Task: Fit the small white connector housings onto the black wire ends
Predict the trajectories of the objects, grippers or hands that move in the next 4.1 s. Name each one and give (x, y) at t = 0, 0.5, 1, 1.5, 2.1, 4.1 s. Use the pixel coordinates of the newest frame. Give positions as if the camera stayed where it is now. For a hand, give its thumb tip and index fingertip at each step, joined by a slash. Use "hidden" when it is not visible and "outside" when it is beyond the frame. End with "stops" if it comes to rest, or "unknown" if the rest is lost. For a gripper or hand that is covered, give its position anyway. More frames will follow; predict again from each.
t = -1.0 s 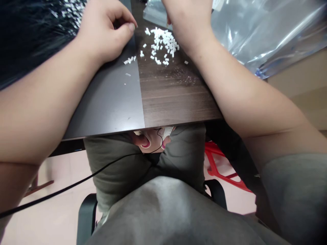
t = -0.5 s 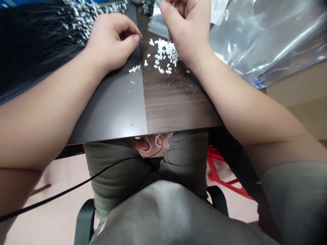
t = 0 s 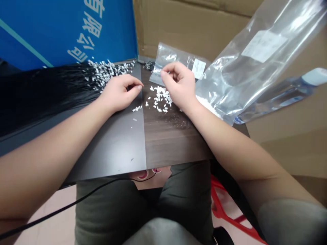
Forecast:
thin black wire: (163, 73) (161, 67) (150, 86) (151, 92) (154, 80) hidden
left hand: (144, 88)/(144, 88) (146, 91)/(148, 93) (149, 89)/(151, 92) (150, 97)/(151, 102) (151, 99)/(152, 103) (152, 98)/(154, 101)
right hand: (163, 69)/(162, 77) (162, 67)/(163, 71) (153, 87)/(151, 90) (154, 92)/(151, 95) (155, 81)/(153, 84) unknown

